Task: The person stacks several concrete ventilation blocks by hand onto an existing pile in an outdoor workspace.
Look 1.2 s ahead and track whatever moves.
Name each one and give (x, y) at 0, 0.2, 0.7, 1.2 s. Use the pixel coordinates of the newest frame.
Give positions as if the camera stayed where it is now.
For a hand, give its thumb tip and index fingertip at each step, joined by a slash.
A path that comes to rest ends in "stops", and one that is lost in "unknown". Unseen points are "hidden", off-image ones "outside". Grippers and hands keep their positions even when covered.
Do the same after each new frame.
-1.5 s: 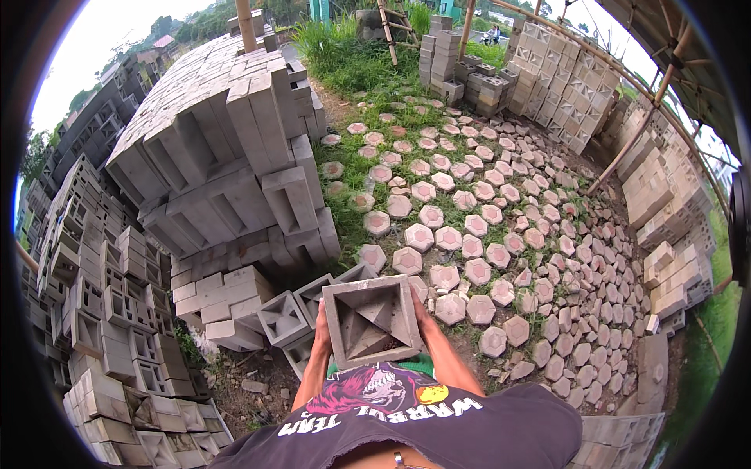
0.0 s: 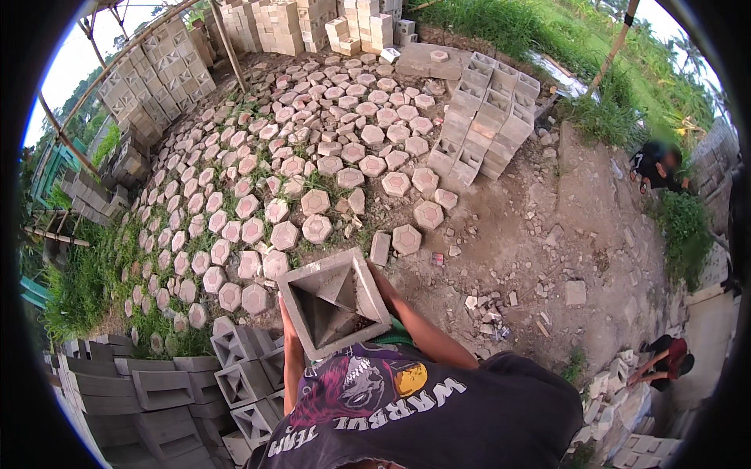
square concrete ventilation block: (334, 301) (364, 283) (452, 287) (509, 263)
left hand: (281, 296)/(304, 288) (310, 263)/(332, 261) (440, 235)/(453, 248) (515, 214)/(512, 227)
right hand: (369, 262)/(353, 273) (410, 252)/(389, 261) (499, 300)/(484, 287) (532, 294)/(526, 282)

